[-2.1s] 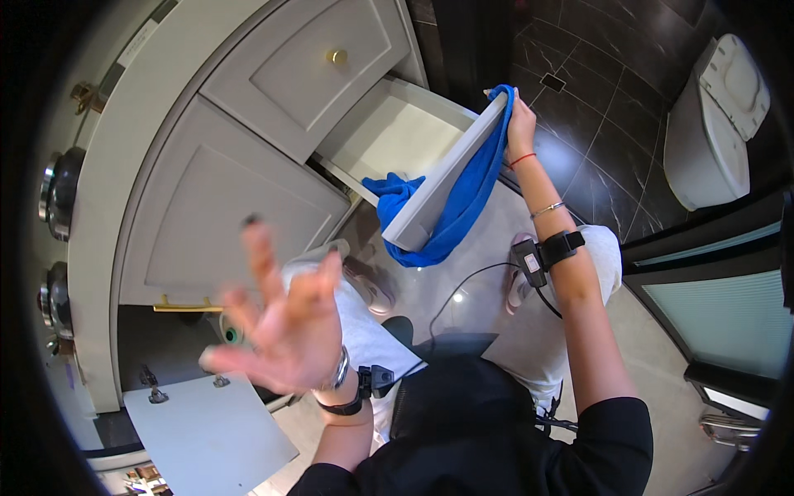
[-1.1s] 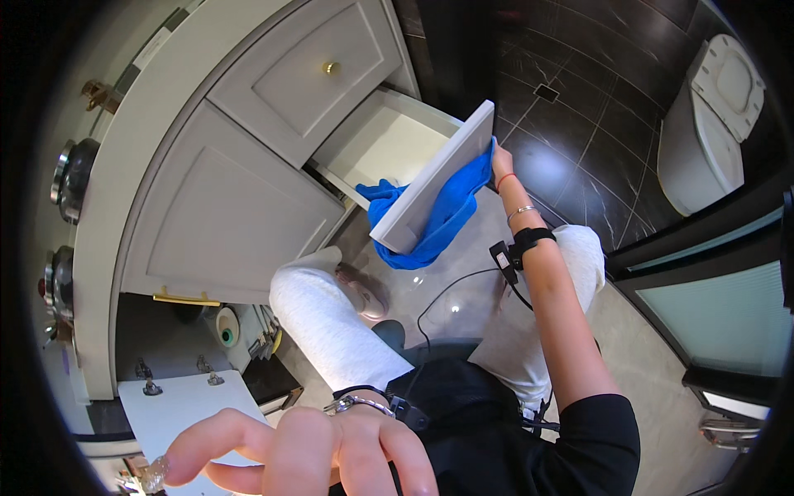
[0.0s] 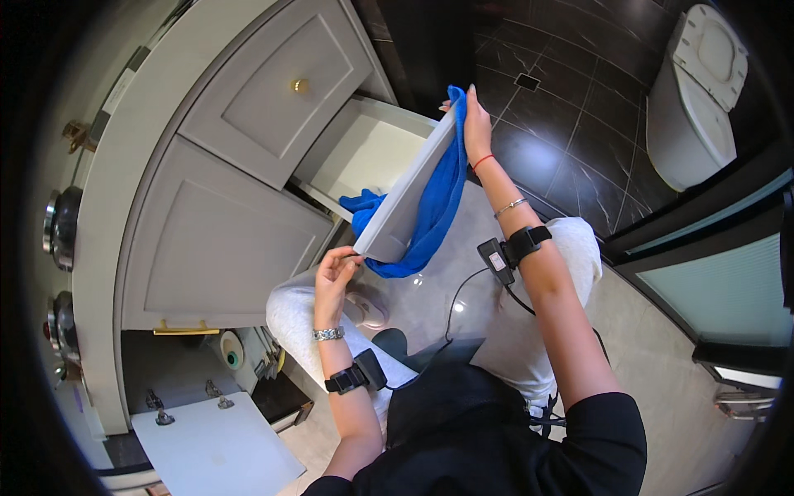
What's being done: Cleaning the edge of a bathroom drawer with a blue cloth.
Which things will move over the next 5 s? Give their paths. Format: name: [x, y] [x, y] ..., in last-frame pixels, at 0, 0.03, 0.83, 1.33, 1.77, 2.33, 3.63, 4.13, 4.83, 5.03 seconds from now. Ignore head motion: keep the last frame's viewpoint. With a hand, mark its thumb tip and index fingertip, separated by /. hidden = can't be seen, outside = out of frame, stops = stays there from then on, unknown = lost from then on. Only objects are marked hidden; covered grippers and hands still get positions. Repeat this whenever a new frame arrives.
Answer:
blue cloth: [432, 213] [436, 209] [440, 215] [445, 215] [438, 212] [444, 220] [410, 248] stops
left hand: [360, 255]/[357, 241] [360, 257]/[357, 243] [382, 249]/[374, 238] [376, 244]/[380, 241] [369, 241]/[375, 237] [375, 248]/[381, 232] [382, 247]/[388, 243] [379, 244]/[386, 235] [379, 246]/[375, 234] [384, 244]/[382, 234]
right hand: [479, 87]/[458, 95] [476, 82]/[452, 93] [480, 87]/[460, 87] [489, 99]/[478, 95] [483, 99]/[474, 96] [427, 110]/[431, 116] [367, 230]/[386, 220] [382, 222]/[397, 208] [393, 187]/[409, 188] [387, 200]/[401, 198]

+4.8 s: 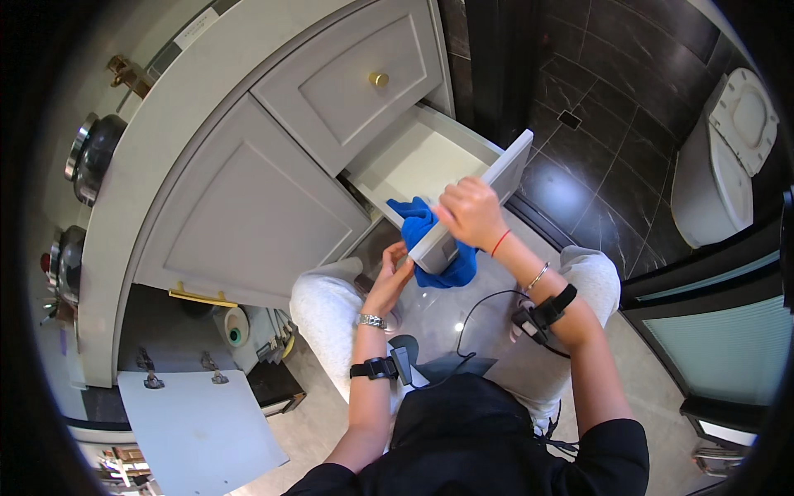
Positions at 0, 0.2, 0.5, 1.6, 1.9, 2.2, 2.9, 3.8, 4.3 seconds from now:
blue cloth: [444, 260] [450, 264] [451, 262] [456, 197] [447, 252] [423, 272] [476, 230] stops
left hand: [408, 256]/[405, 244] [413, 255]/[411, 244] [416, 252]/[415, 241] [437, 269]/[423, 256] [440, 277]/[422, 255] [414, 256]/[403, 240] [418, 266]/[416, 245] [412, 261]/[410, 238] [413, 260]/[413, 238]
right hand: [438, 201]/[451, 205] [431, 213]/[443, 213] [436, 213]/[447, 208] [415, 31]/[434, 41] [428, 213]/[444, 205] [406, 229]/[424, 230] [490, 143]/[500, 150] [491, 139]/[500, 139] [504, 156]/[500, 158]

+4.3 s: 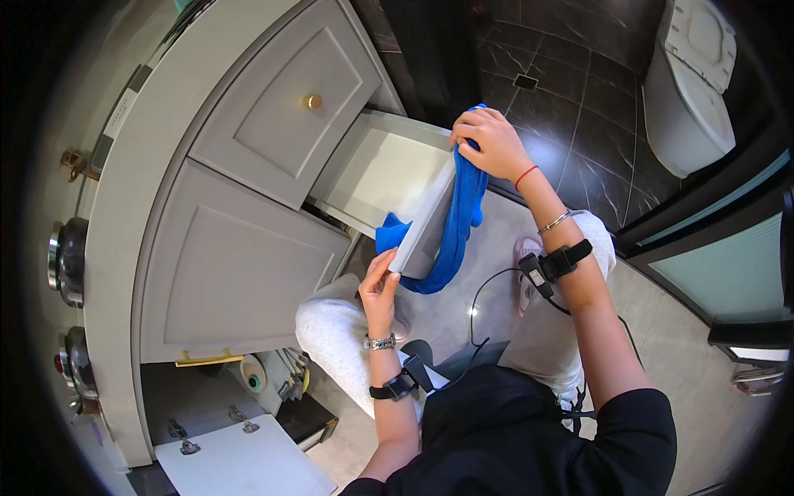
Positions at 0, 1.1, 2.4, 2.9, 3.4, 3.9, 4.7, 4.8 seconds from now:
blue cloth: [459, 221] [471, 223] [468, 226] [459, 239] [466, 235] [456, 245] [439, 266] [440, 275]
left hand: [399, 270]/[393, 248] [406, 269]/[402, 248] [398, 266]/[394, 247] [397, 262]/[391, 242] [398, 270]/[393, 248] [399, 271]/[392, 247] [390, 263]/[385, 243] [397, 254]/[395, 238]
right hand: [463, 141]/[460, 143] [475, 100]/[470, 118] [489, 110]/[474, 110] [490, 141]/[482, 149] [477, 102]/[465, 86] [491, 140]/[477, 147] [451, 207]/[423, 222] [456, 217]/[429, 234]

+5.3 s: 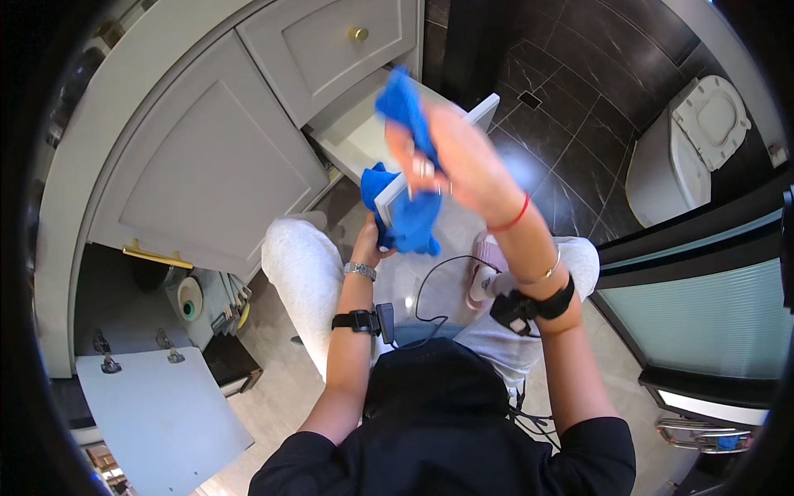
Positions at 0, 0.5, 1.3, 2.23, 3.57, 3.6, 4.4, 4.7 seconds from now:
blue cloth: [409, 208] [403, 213] [389, 192] [418, 187] [444, 202] [445, 201] [447, 197] [437, 204]
right hand: [423, 92]/[409, 155] [396, 167]/[411, 174] [363, 227]/[377, 226] [406, 176]/[418, 164] [447, 114]/[460, 115] [446, 116]/[460, 120] [460, 107]/[469, 105] [436, 127]/[449, 125]

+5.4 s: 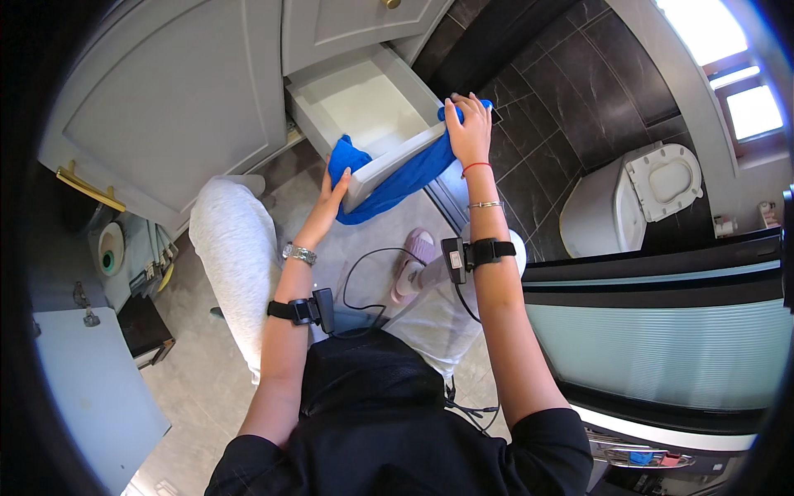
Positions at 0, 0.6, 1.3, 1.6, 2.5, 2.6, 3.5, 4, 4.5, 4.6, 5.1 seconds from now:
blue cloth: [403, 181] [364, 175] [361, 173] [356, 195] [367, 197] [369, 202] [342, 216] [386, 201] [351, 186] [352, 182] [355, 177]
left hand: [344, 170]/[332, 160] [330, 168]/[331, 172] [321, 167]/[337, 177] [333, 174]/[343, 182] [321, 184]/[325, 185] [322, 183]/[327, 184] [323, 183]/[332, 194] [341, 172]/[326, 163] [343, 190]/[341, 171] [344, 191]/[342, 176] [353, 193]/[351, 179]
right hand: [446, 100]/[453, 101] [335, 160]/[343, 167] [337, 194]/[338, 179] [341, 210]/[357, 189] [386, 154]/[389, 164] [396, 149]/[400, 159] [364, 186]/[367, 195] [460, 149]/[439, 153] [343, 171]/[350, 149] [355, 162]/[365, 144] [366, 128]/[377, 142]

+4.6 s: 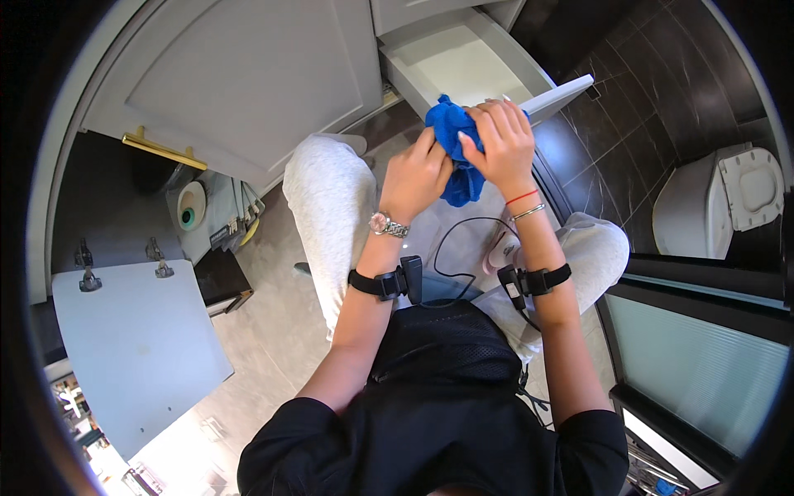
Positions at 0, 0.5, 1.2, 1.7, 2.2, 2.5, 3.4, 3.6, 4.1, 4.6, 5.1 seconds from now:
blue cloth: [455, 146] [459, 142] [499, 157] [478, 159] [511, 154] [487, 138] [470, 145] [473, 152] [481, 155] [512, 149] [476, 148]
left hand: [447, 155]/[445, 140] [457, 158]/[454, 144] [467, 159]/[468, 125] [437, 147]/[421, 126] [435, 133]/[433, 122] [434, 138]/[431, 122] [422, 108]/[430, 111] [431, 116]/[437, 115] [439, 149]/[436, 131] [447, 145]/[441, 129] [433, 150]/[432, 128]
right hand: [460, 126]/[470, 109] [470, 92]/[481, 108] [551, 94]/[559, 83] [443, 132]/[470, 121] [541, 81]/[555, 81] [470, 128]/[481, 112] [439, 155]/[446, 135] [453, 148]/[464, 135] [496, 117]/[506, 105] [557, 89]/[567, 87] [465, 139]/[477, 127]

